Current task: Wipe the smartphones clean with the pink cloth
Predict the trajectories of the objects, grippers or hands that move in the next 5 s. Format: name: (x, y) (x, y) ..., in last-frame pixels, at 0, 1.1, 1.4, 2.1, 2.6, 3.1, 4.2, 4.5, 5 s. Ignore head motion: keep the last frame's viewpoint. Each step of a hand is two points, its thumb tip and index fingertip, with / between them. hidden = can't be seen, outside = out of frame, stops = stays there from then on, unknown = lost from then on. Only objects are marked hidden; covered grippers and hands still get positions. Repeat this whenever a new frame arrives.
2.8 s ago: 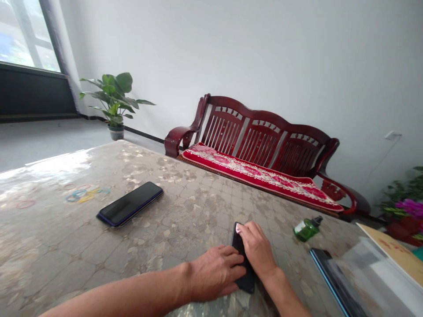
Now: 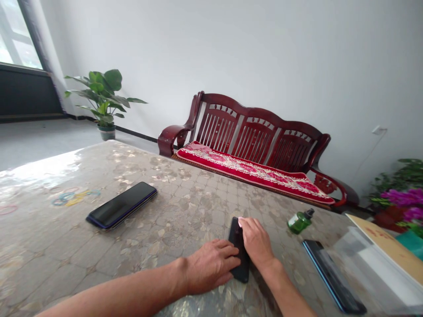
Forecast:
small pink cloth: (241, 222) (241, 224) (237, 225) (237, 223) (237, 224) (238, 224) (232, 218) (233, 232) (239, 233)
left hand: (233, 281)/(242, 268) (233, 279)/(241, 268) (232, 274)/(238, 267) (209, 256)/(227, 247) (213, 255)/(222, 247) (214, 260)/(223, 260) (224, 273)/(231, 266) stops
right hand: (246, 227)/(237, 223) (247, 230)/(238, 226) (243, 229)/(233, 225) (242, 229)/(233, 226) (241, 229)/(233, 226) (242, 229)/(233, 226) (238, 224)/(230, 224) (240, 237)/(230, 235) (246, 238)/(236, 235)

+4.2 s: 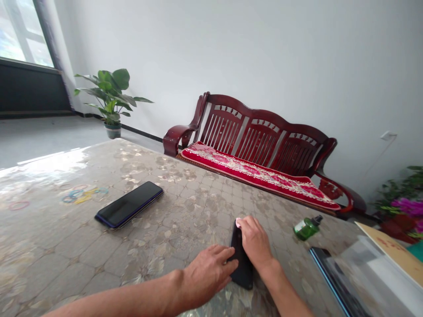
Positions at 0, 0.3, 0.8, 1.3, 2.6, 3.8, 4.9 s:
small pink cloth: (239, 222) (239, 236) (246, 237) (245, 232) (238, 241) (235, 238) (243, 239)
right hand: (244, 228)/(237, 227) (246, 242)/(237, 239) (253, 243)/(243, 239) (251, 238)/(242, 235) (249, 250)/(235, 240) (241, 244)/(230, 239) (251, 244)/(239, 242)

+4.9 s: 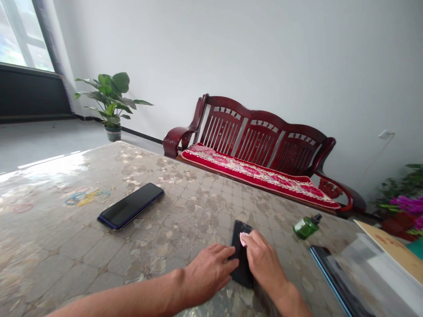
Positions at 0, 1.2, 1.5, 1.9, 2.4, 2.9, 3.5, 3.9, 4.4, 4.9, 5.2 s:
small pink cloth: (243, 239) (241, 233) (240, 227) (238, 224) (239, 230) (244, 235) (245, 235) (241, 239) (239, 238) (236, 234) (237, 224)
right hand: (251, 243)/(239, 241) (248, 238)/(237, 236) (247, 232)/(237, 233) (244, 230)/(235, 230) (246, 235)/(236, 235) (253, 242)/(241, 241) (252, 240)/(242, 241) (250, 245)/(239, 245) (247, 244)/(237, 245) (244, 239)/(235, 242) (244, 229)/(236, 231)

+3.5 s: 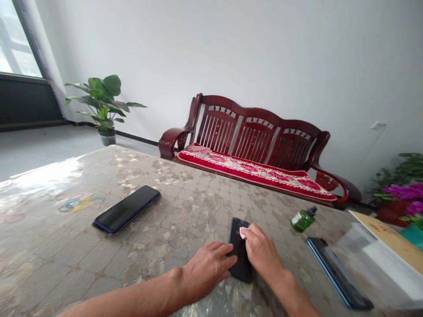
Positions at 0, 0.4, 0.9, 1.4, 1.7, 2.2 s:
small pink cloth: (243, 232) (239, 236) (236, 234) (234, 231) (235, 221) (235, 225)
right hand: (250, 236)/(240, 237) (248, 240)/(237, 241) (245, 239)/(235, 241) (242, 235)/(233, 239) (241, 225)/(234, 227) (243, 229)/(234, 231)

